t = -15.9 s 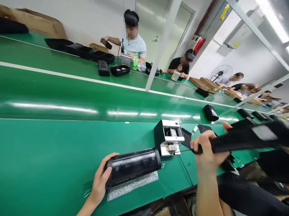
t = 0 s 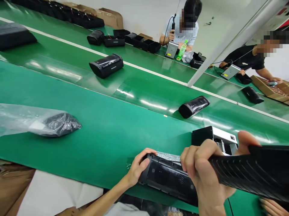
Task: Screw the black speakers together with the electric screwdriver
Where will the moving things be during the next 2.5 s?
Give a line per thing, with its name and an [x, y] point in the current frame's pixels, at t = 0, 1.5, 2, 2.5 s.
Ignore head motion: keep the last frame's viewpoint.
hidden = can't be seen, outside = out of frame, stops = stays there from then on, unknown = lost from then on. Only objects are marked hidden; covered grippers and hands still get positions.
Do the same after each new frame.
black electric screwdriver: [246, 171] hidden outside outside
black speaker with grille: [172, 179] [166, 178] [166, 175] [171, 179]

